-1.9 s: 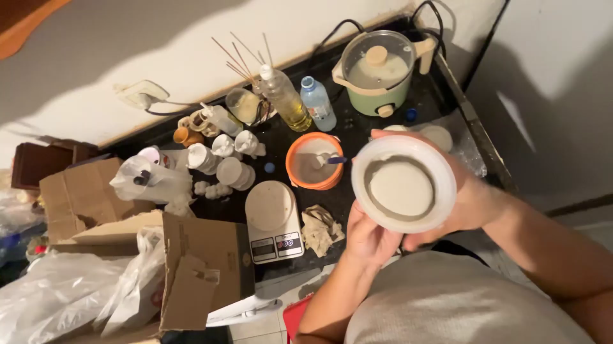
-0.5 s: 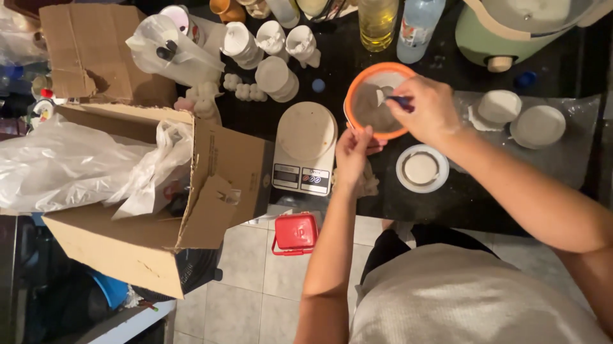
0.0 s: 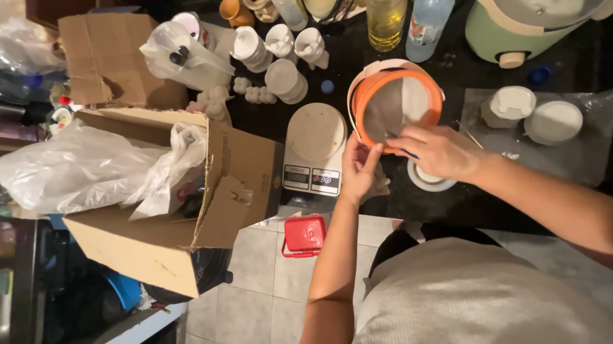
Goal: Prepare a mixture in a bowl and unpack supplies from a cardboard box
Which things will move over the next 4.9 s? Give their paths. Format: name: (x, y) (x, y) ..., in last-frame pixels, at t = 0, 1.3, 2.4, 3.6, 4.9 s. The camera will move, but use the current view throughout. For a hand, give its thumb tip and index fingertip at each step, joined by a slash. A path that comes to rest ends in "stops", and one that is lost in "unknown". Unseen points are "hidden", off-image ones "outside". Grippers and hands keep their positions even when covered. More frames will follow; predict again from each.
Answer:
small orange bucket: (396, 108) (420, 118) (394, 133) (403, 140) (402, 127)
blue-handled spoon: (398, 145) (460, 140) (492, 173) (503, 165) (481, 175)
left hand: (380, 144)/(372, 141) (401, 173)/(390, 162) (380, 169)/(371, 173) (394, 184)/(386, 183) (384, 163)/(378, 169)
right hand: (395, 152)/(389, 143) (465, 151)/(455, 133) (541, 186)/(524, 177) (550, 183)/(535, 175) (527, 196)/(508, 182)

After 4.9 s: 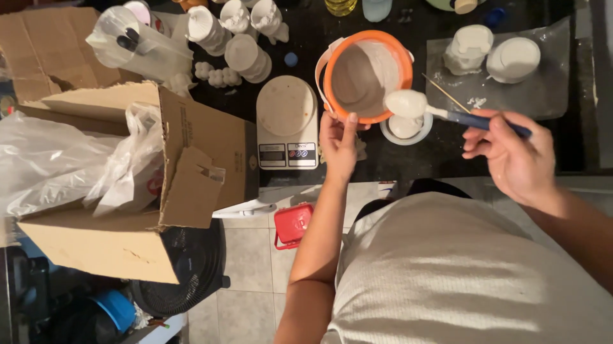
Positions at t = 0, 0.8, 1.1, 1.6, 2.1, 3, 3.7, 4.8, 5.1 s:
small orange bucket: (367, 77) (351, 68) (348, 57) stops
blue-handled spoon: (450, 116) (456, 133) (457, 83) (371, 61) stops
left hand: (353, 115)/(348, 123) (338, 98)/(338, 109) (332, 90)/(338, 100) (410, 151)/(372, 113) (414, 135)/(385, 106) (407, 135)/(378, 109) (406, 137)/(375, 111) stops
right hand: (494, 122)/(476, 113) (482, 149)/(474, 137) (503, 83)/(487, 80) (446, 102)/(440, 100) (417, 139)/(421, 99) (408, 138)/(412, 100) (442, 89)/(423, 73) (423, 70)/(402, 67) (415, 81)/(396, 78)

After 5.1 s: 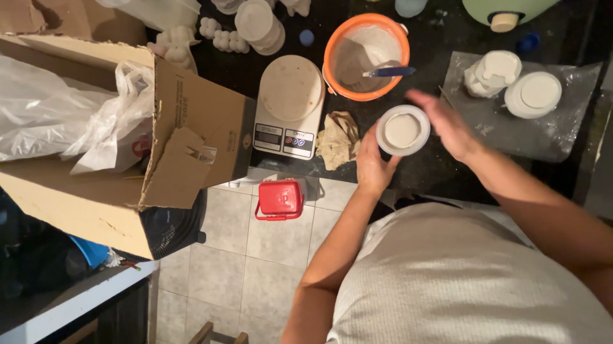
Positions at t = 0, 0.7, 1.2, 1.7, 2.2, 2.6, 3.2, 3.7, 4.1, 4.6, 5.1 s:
round white silicone mold: (402, 130) (399, 135) (397, 136) (397, 136) (398, 135) (398, 143) (398, 141) (396, 140) (396, 139) (394, 140) (398, 136)
left hand: (404, 150)/(380, 123) (407, 154)/(378, 121) (406, 153)/(377, 124) (407, 153)/(377, 123) (413, 153)/(378, 121) (415, 161)/(376, 123) (408, 157)/(379, 126) (410, 155)/(378, 124) (408, 153)/(378, 124) (409, 154)/(377, 124) (418, 161)/(379, 122)
right hand: (429, 102)/(411, 92) (443, 106)/(428, 91) (435, 95)/(418, 84) (419, 105)/(389, 109) (448, 120)/(430, 106) (450, 97)/(423, 82) (428, 108)/(407, 99) (439, 102)/(421, 90) (438, 96)/(422, 82) (418, 117)/(389, 114) (431, 130)/(404, 114)

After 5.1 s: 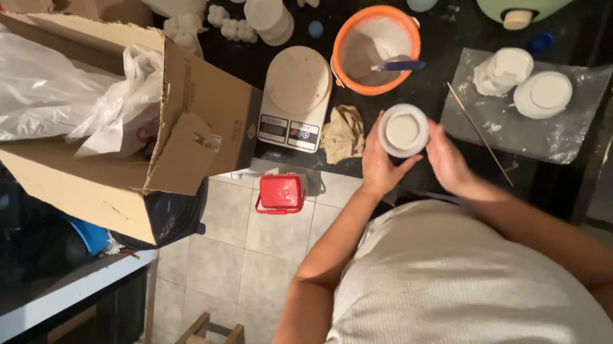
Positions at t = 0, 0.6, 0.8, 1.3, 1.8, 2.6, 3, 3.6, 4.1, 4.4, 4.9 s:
small orange bucket: (375, 50) (375, 50) (375, 50) (375, 50) (375, 50) (375, 50) (371, 47) (383, 41) (424, 74) (433, 80) (460, 88)
blue-handled spoon: (397, 66) (397, 66) (397, 66) (397, 66) (397, 66) (397, 66) (375, 49) (366, 77) (412, 102) (457, 132) (494, 109)
left hand: (422, 157)/(384, 116) (413, 151)/(385, 118) (414, 152)/(385, 119) (417, 148)/(386, 115) (410, 150)/(384, 115) (398, 155)/(377, 103) (363, 80)/(360, 87) (348, 93)/(336, 71) (345, 127)/(336, 110) (340, 132)/(334, 109) (355, 141)/(344, 126)
right hand: (437, 124)/(410, 108) (425, 103)/(403, 95) (427, 101)/(405, 95) (451, 120)/(433, 108) (431, 94)/(394, 97) (430, 88)/(455, 48) (367, 51)/(369, 42) (376, 103)/(362, 91) (426, 126)/(406, 117) (471, 155)/(453, 143) (503, 137)/(480, 121)

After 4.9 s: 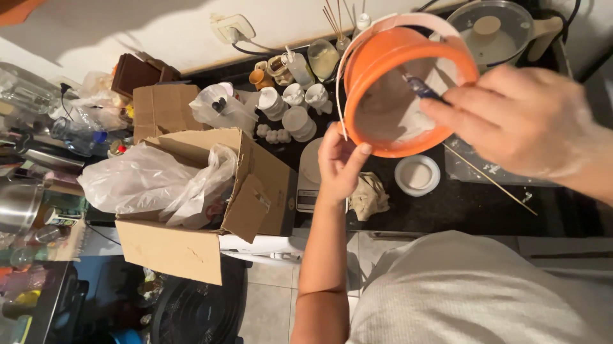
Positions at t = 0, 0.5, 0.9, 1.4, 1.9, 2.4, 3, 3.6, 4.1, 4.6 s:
small orange bucket: (407, 91) (406, 91) (408, 94) (407, 96) (402, 93) (404, 89) (402, 86) (386, 112) (361, 126) (366, 128)
blue-handled spoon: (421, 90) (419, 134) (431, 101) (434, 116) (422, 134) (424, 133) (443, 99) (426, 126) (447, 182) (448, 188)
left hand: (365, 145)/(358, 141) (373, 151)/(364, 144) (379, 152)/(368, 145) (382, 153)/(372, 147) (379, 149)/(367, 149) (384, 146)/(375, 138) (388, 140)/(377, 137) (376, 150)/(370, 153) (353, 156)/(347, 163) (358, 159)/(352, 165)
right hand: (438, 106)/(423, 102) (432, 148)/(423, 142) (464, 111)/(432, 114) (434, 121)/(428, 125) (431, 150)/(427, 147) (437, 147)/(424, 145) (453, 106)/(449, 93) (455, 130)/(447, 126) (467, 195)/(461, 186) (466, 205)/(461, 199)

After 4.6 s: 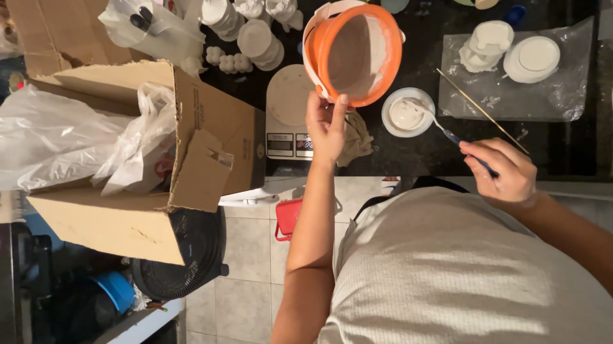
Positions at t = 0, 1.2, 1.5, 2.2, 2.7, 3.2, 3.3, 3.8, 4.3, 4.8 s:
small orange bucket: (353, 54) (405, 58) (414, 52) (399, 47) (373, 54) (342, 64) (346, 64) (350, 66) (370, 50) (358, 22)
blue-handled spoon: (448, 134) (430, 108) (463, 92) (449, 84) (434, 89) (447, 126) (443, 132) (441, 138) (418, 66) (392, 13)
left hand: (342, 98)/(333, 106) (386, 123)/(376, 119) (400, 121)/(392, 114) (391, 110)/(380, 105) (363, 103)/(354, 105) (333, 104)/(325, 115) (337, 105)/(329, 113) (341, 105)/(334, 113) (350, 81)/(345, 90) (361, 89)/(352, 79)
right hand: (467, 154)/(463, 147) (450, 127)/(444, 111) (479, 104)/(475, 90) (477, 97)/(469, 84) (486, 97)/(470, 86) (466, 145)/(461, 134) (460, 150)/(456, 138) (457, 155)/(452, 144) (464, 60)/(441, 55) (433, 135)/(442, 89)

